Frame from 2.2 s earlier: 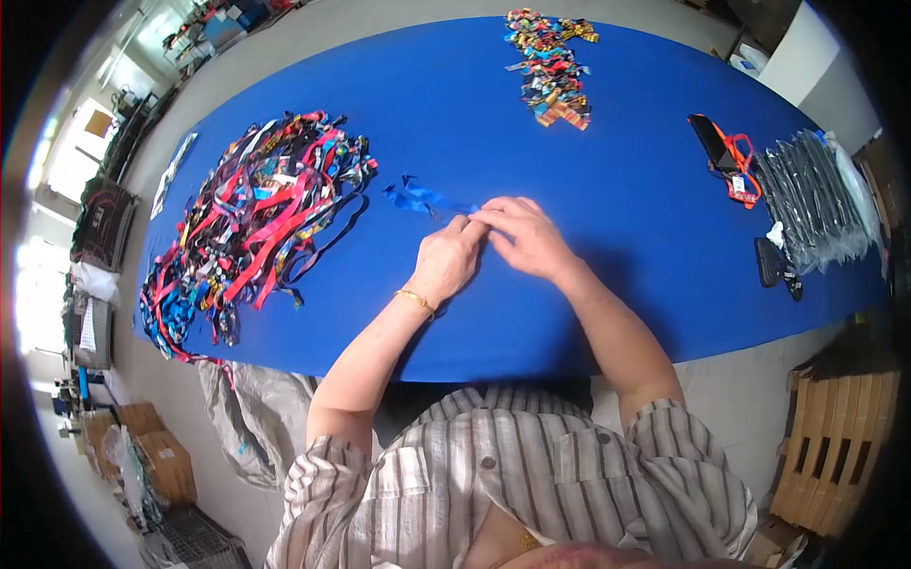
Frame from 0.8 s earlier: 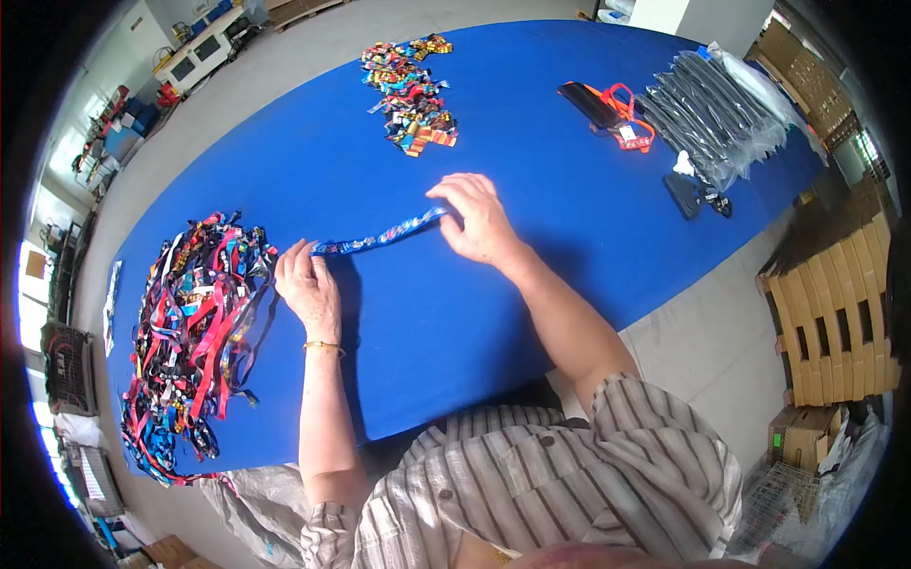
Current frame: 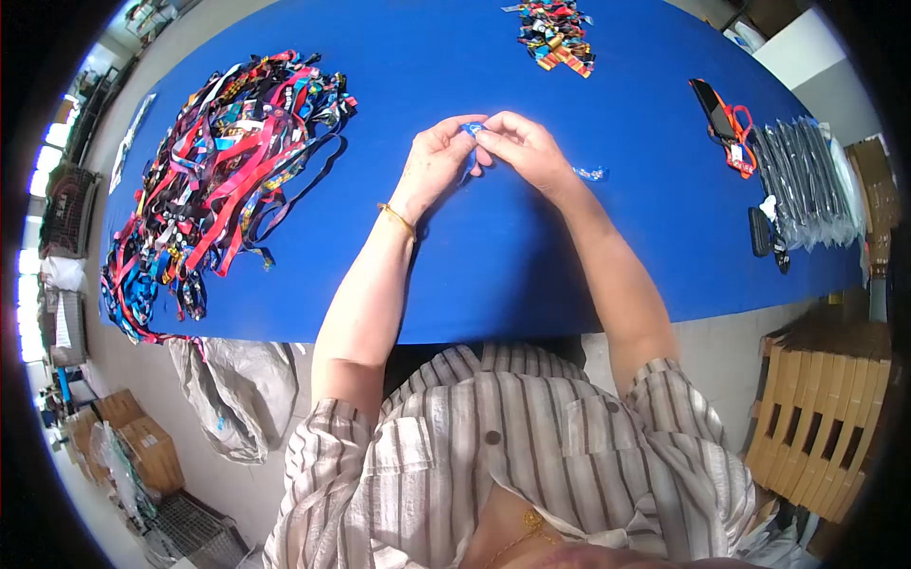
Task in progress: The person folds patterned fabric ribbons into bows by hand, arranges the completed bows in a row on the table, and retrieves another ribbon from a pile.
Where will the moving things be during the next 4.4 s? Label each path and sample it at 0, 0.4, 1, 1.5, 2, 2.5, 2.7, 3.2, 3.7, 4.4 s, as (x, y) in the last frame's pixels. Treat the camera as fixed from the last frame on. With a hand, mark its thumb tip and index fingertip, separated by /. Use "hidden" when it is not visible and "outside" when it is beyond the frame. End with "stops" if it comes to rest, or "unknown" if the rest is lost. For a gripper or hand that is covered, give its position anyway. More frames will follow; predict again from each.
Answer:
blue patterned ribbon: (475, 131) (493, 136) (493, 142) (506, 141) (499, 141) (494, 137) (494, 137) (488, 138) (460, 130) (466, 136)
left hand: (477, 132)/(489, 123) (465, 147)/(474, 133) (431, 124)/(434, 111) (446, 121)/(462, 99) (484, 135)/(491, 128) (493, 147)/(498, 143) (495, 151)/(502, 147) (488, 146)/(493, 151) (450, 121)/(451, 129) (452, 122)/(458, 120)
right hand: (481, 134)/(476, 141) (519, 121)/(513, 124) (521, 138)/(518, 148) (528, 121)/(510, 130) (513, 138)/(499, 154) (501, 145)/(482, 132) (499, 146)/(485, 129) (494, 162)/(484, 135) (463, 177)/(479, 181) (460, 208)/(470, 208)

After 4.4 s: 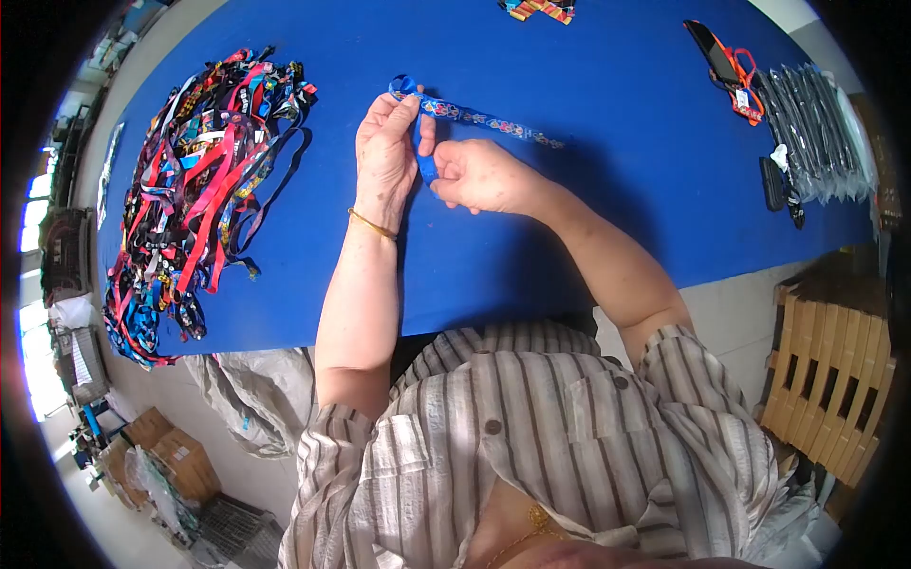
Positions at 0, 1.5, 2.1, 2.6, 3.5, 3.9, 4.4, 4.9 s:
blue patterned ribbon: (431, 108) (438, 115) (439, 116) (460, 120) (450, 116) stops
left hand: (412, 95)/(419, 91) (416, 97)/(421, 102) (401, 99)/(408, 101) (430, 108)/(441, 106) (442, 120)/(456, 123) (440, 117)/(449, 118) (435, 114)/(449, 116) (409, 108)/(425, 104)
right hand: (436, 189)/(447, 186) (455, 135)/(463, 136) (471, 110)/(466, 106) (481, 94)/(468, 91) (465, 106)/(452, 100) (460, 119)/(448, 104) (462, 117)/(450, 100) (494, 81)/(487, 75)

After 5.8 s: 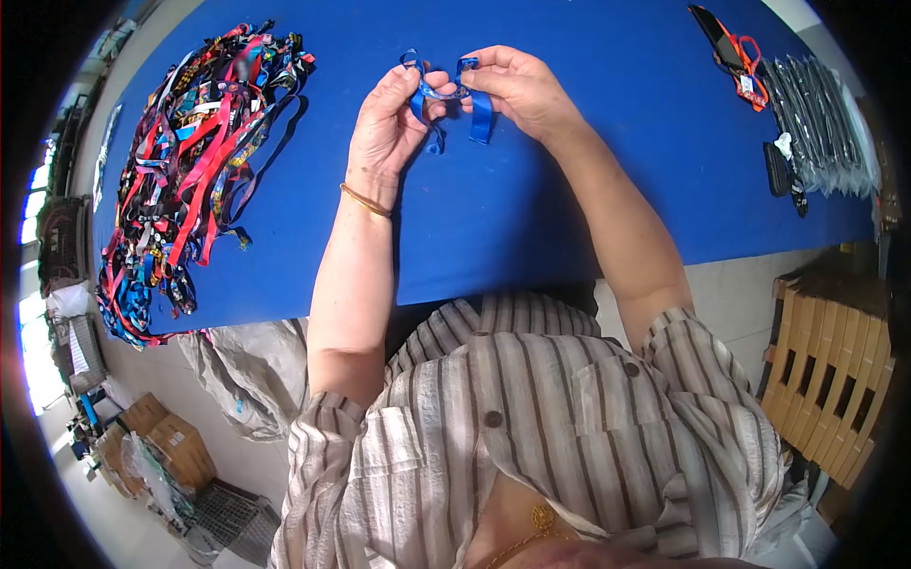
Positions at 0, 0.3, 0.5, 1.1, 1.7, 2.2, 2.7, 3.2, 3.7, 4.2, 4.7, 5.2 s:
blue patterned ribbon: (438, 95) (441, 98) (437, 97) (449, 80) (462, 95) (441, 87) (445, 91) (458, 100) (469, 110) (465, 103) (458, 101) (454, 93)
left hand: (404, 74)/(420, 67) (416, 73)/(425, 73) (420, 77)/(420, 78) (418, 77)/(431, 66) (457, 90)/(464, 84) (422, 72)/(427, 71) (433, 79)/(434, 74) (446, 85)/(452, 82) (461, 93)/(458, 92) (456, 87)/(447, 89) (443, 85)/(441, 86) (441, 80)/(439, 83)
right hand: (464, 73)/(462, 63) (463, 75)/(469, 61) (461, 78)/(469, 65) (462, 78)/(469, 67) (467, 85)/(472, 69) (460, 98)/(459, 88) (454, 96)/(454, 103) (467, 106)/(471, 114) (466, 84)/(464, 90) (463, 76)/(459, 81) (457, 82)/(453, 75) (463, 77)/(455, 70)

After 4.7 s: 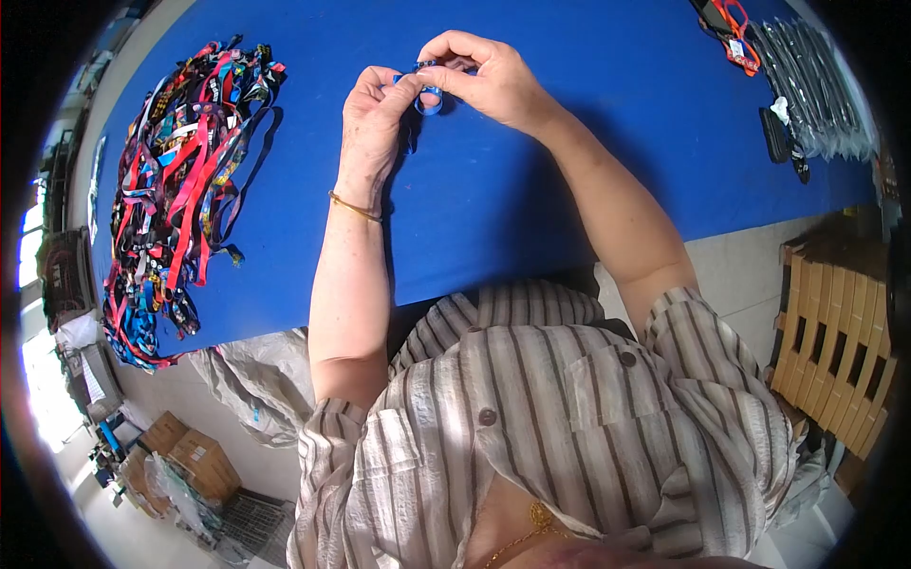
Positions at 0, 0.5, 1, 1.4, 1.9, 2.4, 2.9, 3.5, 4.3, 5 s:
blue patterned ribbon: (428, 94) (424, 86) (424, 77) (423, 77) (409, 75) (417, 80) (442, 96) (417, 88) (424, 94) (435, 91)
left hand: (412, 79)/(410, 80) (409, 74)/(407, 78) (411, 73)/(413, 77) (408, 71)/(410, 77) (393, 71)/(393, 73) (403, 73)/(403, 75) (426, 84)/(419, 88) (404, 78)/(399, 87) (425, 103)/(405, 106) (425, 95)/(420, 99)
right hand: (423, 75)/(419, 68) (431, 68)/(423, 61) (435, 64)/(425, 63) (435, 65)/(433, 57) (418, 104)/(449, 96) (446, 96)/(460, 92) (431, 70)/(432, 69) (432, 95)/(438, 87) (437, 98)/(432, 83) (427, 72)/(431, 90)

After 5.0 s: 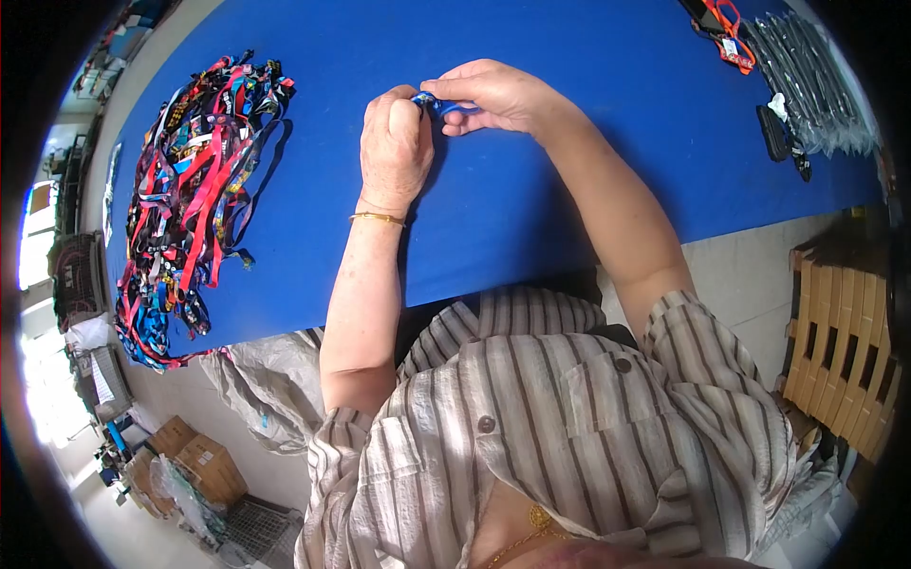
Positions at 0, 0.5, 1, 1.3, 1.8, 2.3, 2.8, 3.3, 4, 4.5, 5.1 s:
blue patterned ribbon: (428, 102) (425, 90) (415, 82) (421, 77) (415, 84) (410, 95) (417, 94) (406, 90) (406, 98) (391, 98) (389, 105)
left hand: (420, 106)/(414, 110) (420, 103)/(408, 105) (414, 99)/(409, 90) (397, 106)/(418, 80) (384, 94)/(398, 92) (383, 101)/(381, 99) (384, 104)/(385, 104) (372, 92)/(387, 92) (385, 99)/(388, 101) (385, 98)/(379, 102) (373, 100)/(373, 101)
right hand: (421, 85)/(426, 102) (426, 66)/(432, 72) (427, 60)/(433, 59) (428, 57)/(429, 56) (425, 63)/(430, 61) (421, 71)/(427, 75) (431, 59)/(438, 64) (423, 66)/(430, 67) (420, 70)/(429, 71) (410, 95)/(419, 90) (429, 105)/(421, 106)

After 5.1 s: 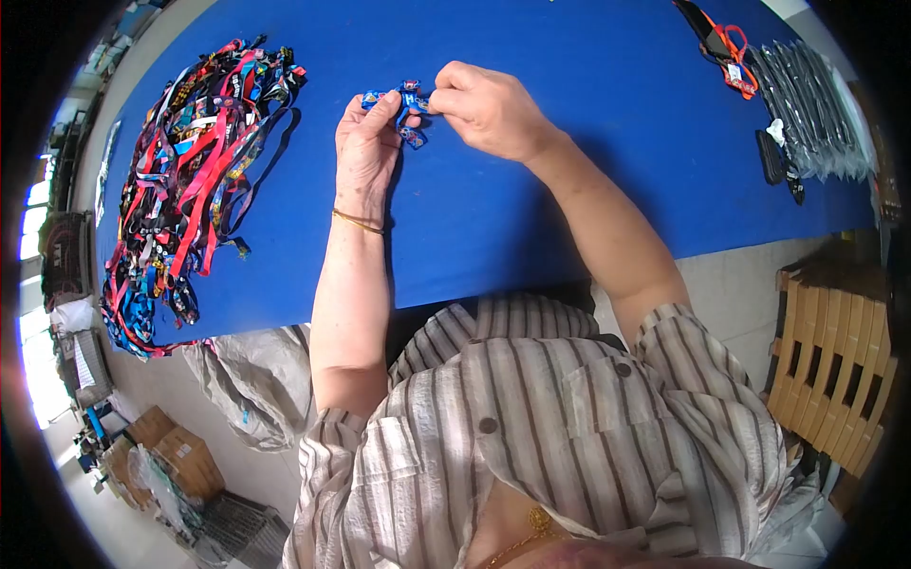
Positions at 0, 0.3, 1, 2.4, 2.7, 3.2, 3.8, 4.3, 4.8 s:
blue patterned ribbon: (407, 102) (412, 104) (432, 103) (440, 83) (448, 76) (441, 82) (446, 83) (471, 107) (452, 89)
left hand: (391, 95)/(391, 96) (400, 97)/(394, 99) (420, 102)/(406, 105) (422, 74)/(421, 81) (429, 71)/(430, 77) (400, 68)/(421, 80) (445, 83)/(447, 85) (463, 96)/(465, 104) (446, 88)/(452, 95)
right hand: (447, 106)/(440, 106) (451, 94)/(444, 84) (437, 83)/(434, 89) (449, 61)/(450, 63) (461, 56)/(462, 56) (458, 53)/(458, 56) (458, 55)/(455, 60) (445, 72)/(441, 82) (454, 59)/(445, 65)

